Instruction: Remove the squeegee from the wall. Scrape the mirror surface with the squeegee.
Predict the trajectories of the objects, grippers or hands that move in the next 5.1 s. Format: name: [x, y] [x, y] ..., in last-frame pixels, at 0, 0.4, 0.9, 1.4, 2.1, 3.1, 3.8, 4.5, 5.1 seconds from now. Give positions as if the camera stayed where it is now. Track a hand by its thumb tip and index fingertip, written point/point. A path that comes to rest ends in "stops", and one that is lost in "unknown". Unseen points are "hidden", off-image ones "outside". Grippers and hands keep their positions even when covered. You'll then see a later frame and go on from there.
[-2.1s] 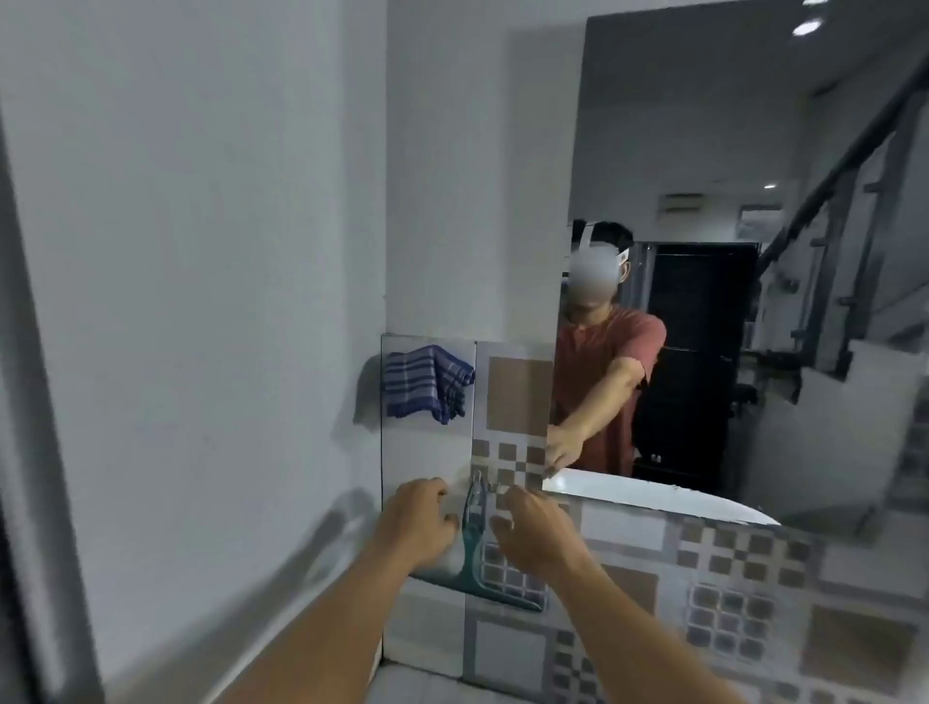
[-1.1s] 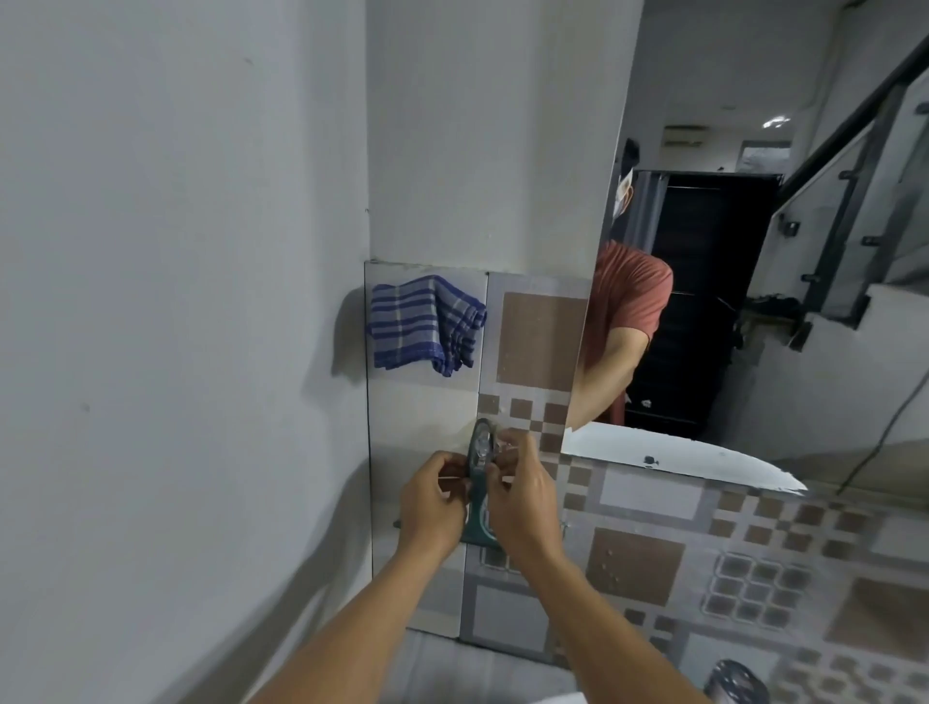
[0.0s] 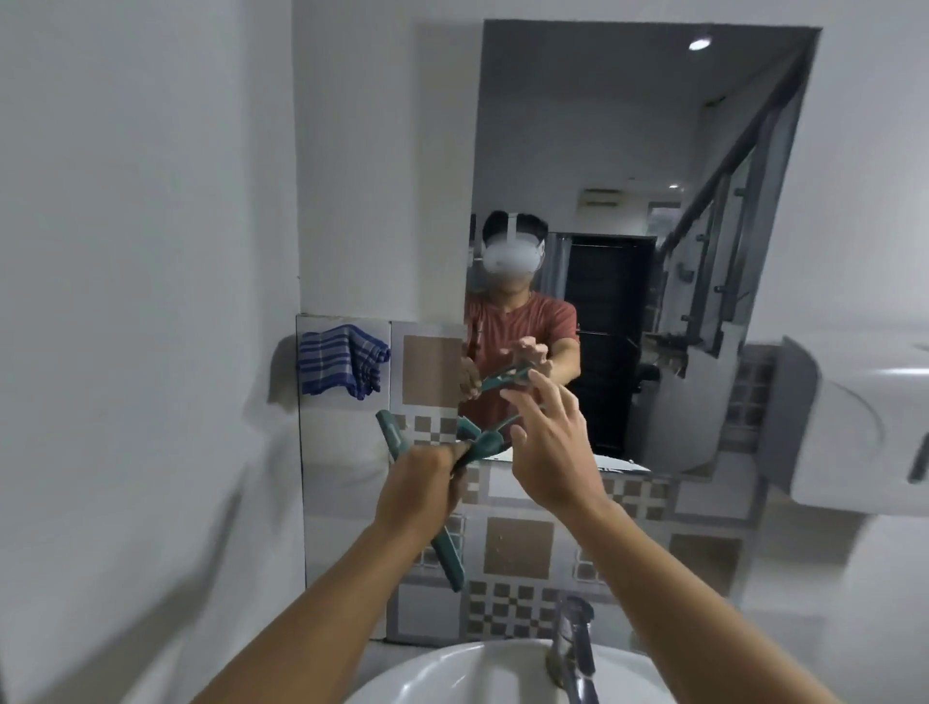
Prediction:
teal squeegee: [453, 464] [535, 369] [523, 203] [527, 141] [574, 116] [676, 122] [722, 119] [711, 167] [692, 195]
left hand: [464, 463]/[470, 462] [524, 378]/[541, 367] [508, 364]/[513, 348] [526, 316]/[523, 263] [530, 317]/[526, 260] [526, 326]/[524, 266] [525, 332]/[522, 269] [517, 328]/[518, 270] [500, 363]/[512, 302]
right hand: [520, 432]/[509, 388] [558, 382]/[563, 355] [569, 228]/[566, 197] [567, 153]/[556, 128] [619, 128]/[609, 105] [734, 160]/[724, 119] [748, 193]/[751, 128] [696, 234]/[717, 181] [638, 246]/[686, 202]

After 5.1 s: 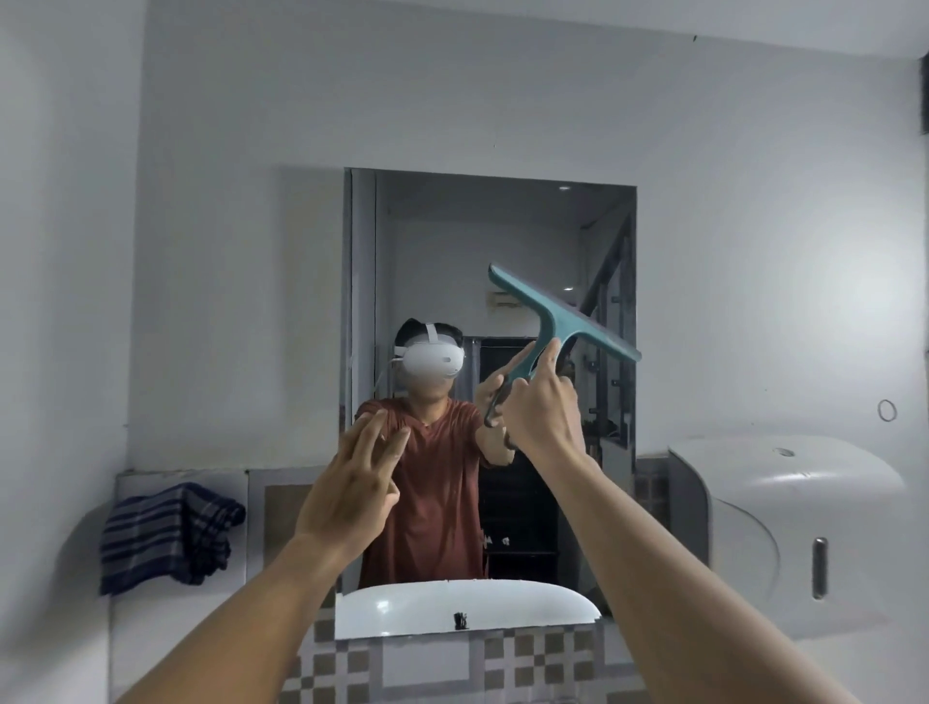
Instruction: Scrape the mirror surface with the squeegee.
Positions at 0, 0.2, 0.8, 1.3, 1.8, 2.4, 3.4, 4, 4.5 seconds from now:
teal squeegee: [557, 325] [546, 333] [464, 338] [430, 343] [445, 357] [493, 368] [582, 383] [573, 422] [551, 444]
left hand: [388, 507]/[397, 434] [390, 503]/[400, 433] [391, 499]/[385, 444] [395, 525]/[388, 458] [390, 528]/[388, 460] [400, 496]/[392, 452] [410, 408]/[414, 356] [402, 411]/[411, 359] [392, 404]/[403, 351]
right hand: [516, 375]/[556, 329] [496, 372]/[545, 339] [414, 384]/[464, 348] [422, 415]/[437, 355] [493, 423]/[469, 365] [560, 393]/[521, 360] [624, 453]/[603, 395] [572, 506]/[584, 435] [511, 498]/[552, 449]

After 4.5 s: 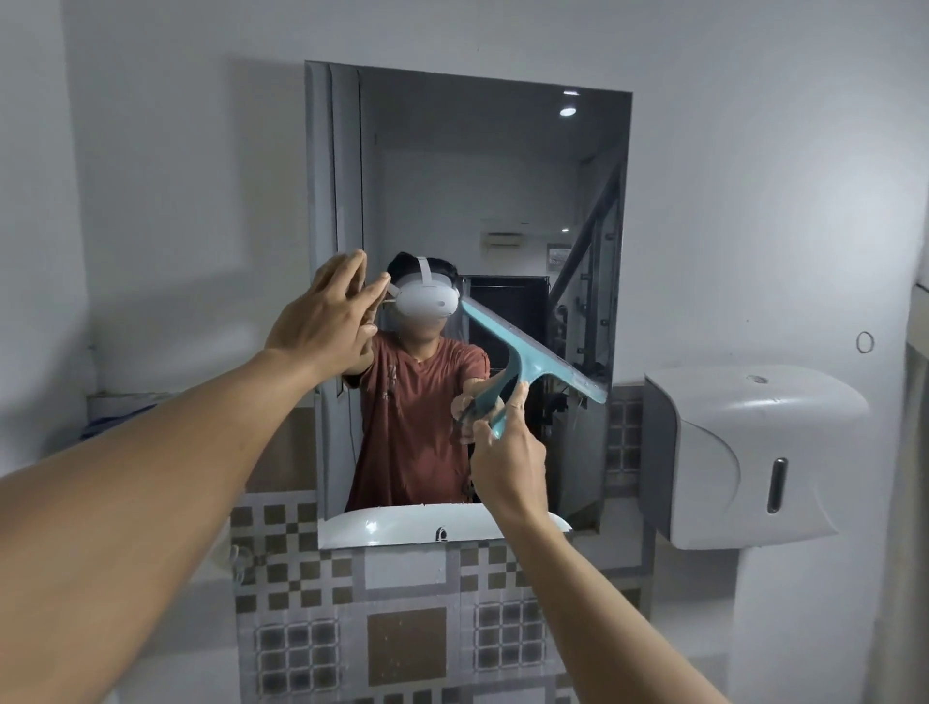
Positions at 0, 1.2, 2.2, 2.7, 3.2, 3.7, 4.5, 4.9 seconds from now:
teal squeegee: [527, 367] [420, 404] [466, 426] [519, 425] [554, 427] [547, 451] [499, 479] [438, 493]
left hand: [367, 329]/[377, 274] [361, 299]/[374, 248] [375, 388]/[379, 321] [387, 391]/[399, 322] [388, 396]/[403, 328] [386, 394]/[400, 329] [373, 376]/[385, 317] [370, 374]/[381, 314]
right hand: [485, 419]/[528, 373] [383, 475]/[422, 418] [531, 457]/[486, 418] [585, 476]/[545, 423] [598, 512]/[574, 439] [540, 532]/[559, 462] [432, 527]/[491, 488] [376, 562]/[432, 508]

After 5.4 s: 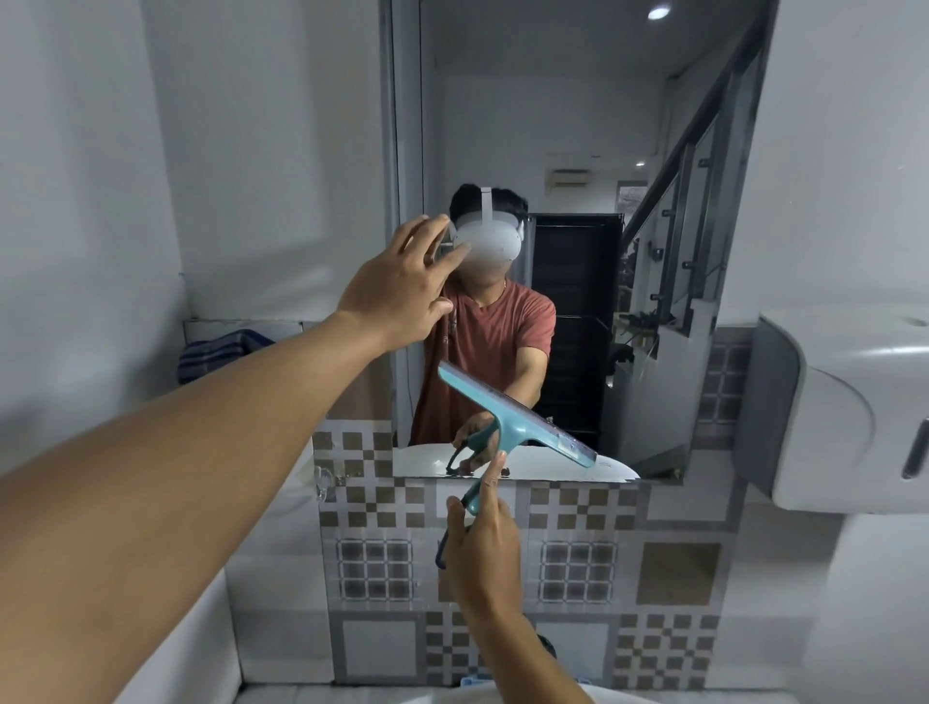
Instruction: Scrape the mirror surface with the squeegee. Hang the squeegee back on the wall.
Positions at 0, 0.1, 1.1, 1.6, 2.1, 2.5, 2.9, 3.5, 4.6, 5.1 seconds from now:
teal squeegee: [511, 431] [490, 430] [552, 417] [635, 427] [628, 451] [597, 463] [531, 475] [464, 493] [478, 528] [496, 511]
left hand: [445, 307]/[456, 241] [444, 306]/[456, 240] [445, 304]/[460, 248] [440, 304]/[459, 250] [439, 306]/[457, 250] [441, 305]/[452, 249] [441, 306]/[453, 249] [443, 327]/[452, 265] [440, 335]/[449, 279] [492, 466]/[508, 436]
right hand: [454, 498]/[505, 446] [450, 505]/[498, 450] [618, 491]/[582, 421] [668, 522]/[659, 443] [609, 530]/[643, 465] [542, 508]/[592, 469] [469, 513]/[527, 481] [426, 568]/[470, 507] [477, 604]/[485, 591] [541, 562]/[549, 529]

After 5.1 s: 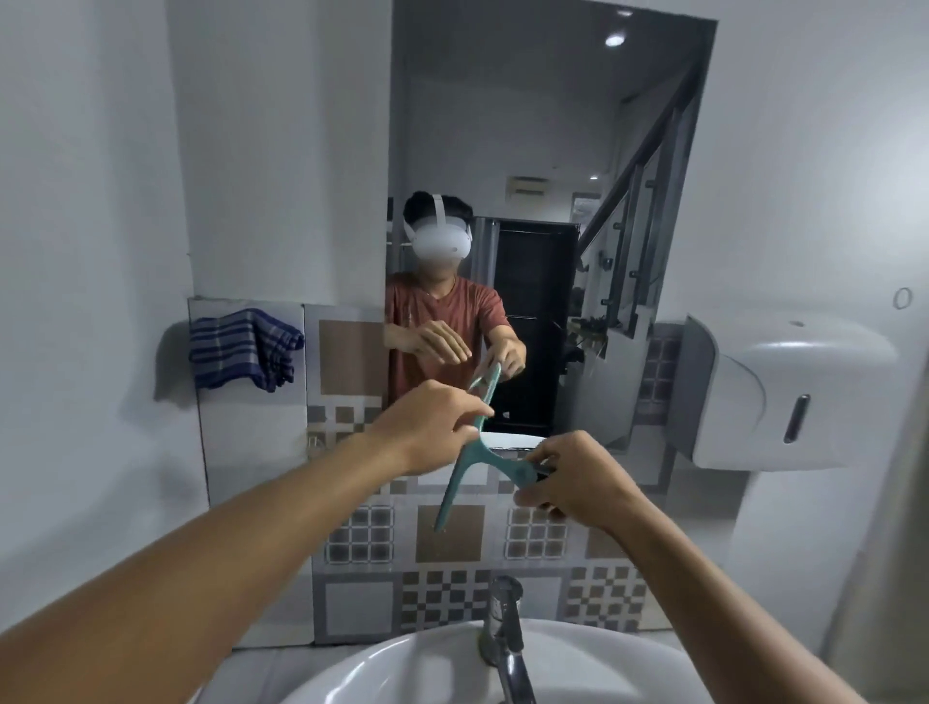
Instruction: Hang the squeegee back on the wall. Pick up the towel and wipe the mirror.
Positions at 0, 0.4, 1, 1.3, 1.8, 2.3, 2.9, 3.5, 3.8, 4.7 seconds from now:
teal squeegee: [486, 457] [477, 449] [369, 517] [299, 530] [301, 515] [302, 515] [294, 490] stops
blue striped towel: [244, 350] [244, 350] [244, 350] [244, 350] [244, 350] [244, 350] [244, 350] [258, 348] [260, 344] [399, 313]
left hand: [479, 426]/[492, 404] [497, 456]/[510, 438] [367, 448]/[372, 384] [308, 465]/[319, 405] [302, 473]/[313, 424] [306, 493]/[308, 445] [235, 382]/[237, 370] [239, 318]/[239, 305] [224, 312]/[236, 300] [391, 273]/[392, 270]
right hand: [518, 501]/[524, 477] [522, 455]/[523, 434] [391, 423]/[389, 387] [334, 460]/[321, 408] [332, 472]/[317, 423] [325, 487]/[317, 437] [287, 367]/[292, 341] [269, 325]/[280, 330] [276, 318]/[278, 317] [400, 288]/[411, 254]

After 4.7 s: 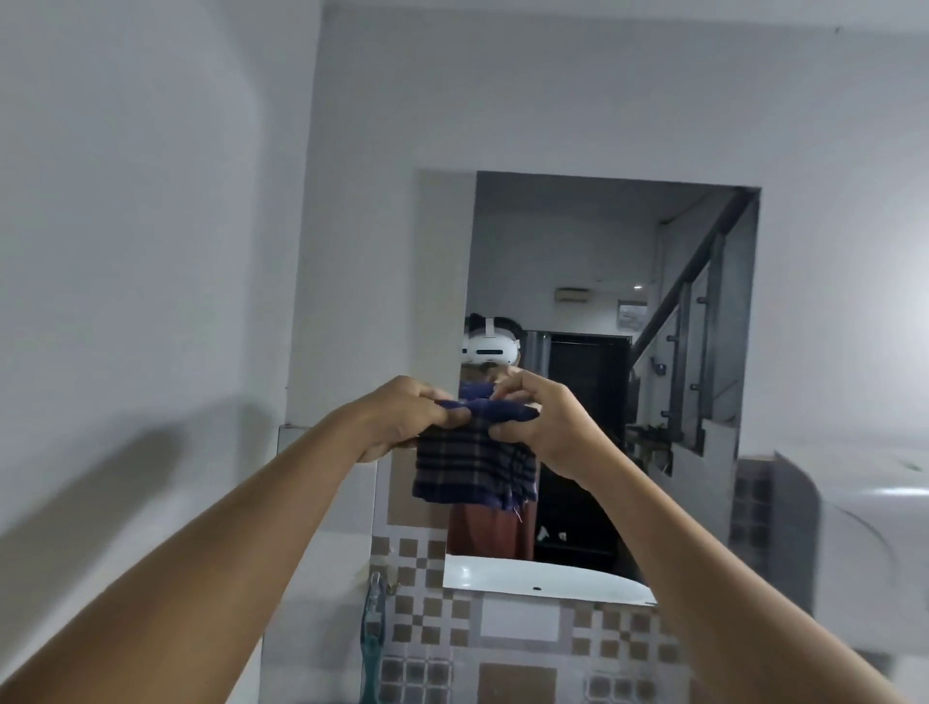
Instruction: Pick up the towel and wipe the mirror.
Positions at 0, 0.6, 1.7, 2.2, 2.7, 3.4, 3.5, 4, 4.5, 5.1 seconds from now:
blue striped towel: [475, 454] [579, 371] [543, 253] [543, 252] [501, 236] [570, 225] [587, 226] [669, 230] [711, 258] [692, 295]
left hand: [467, 415]/[466, 410] [599, 324]/[604, 309] [519, 371]/[512, 322] [519, 375]/[507, 324] [518, 376]/[505, 329] [525, 323]/[513, 272] stops
right hand: [479, 434]/[488, 400] [603, 351]/[622, 323] [532, 240]/[536, 228] [520, 262]/[522, 233] [477, 242]/[475, 202] [548, 218]/[555, 176] [565, 219]/[572, 178] [652, 213]/[670, 173] [698, 237]/[724, 201] [674, 282]/[695, 246]

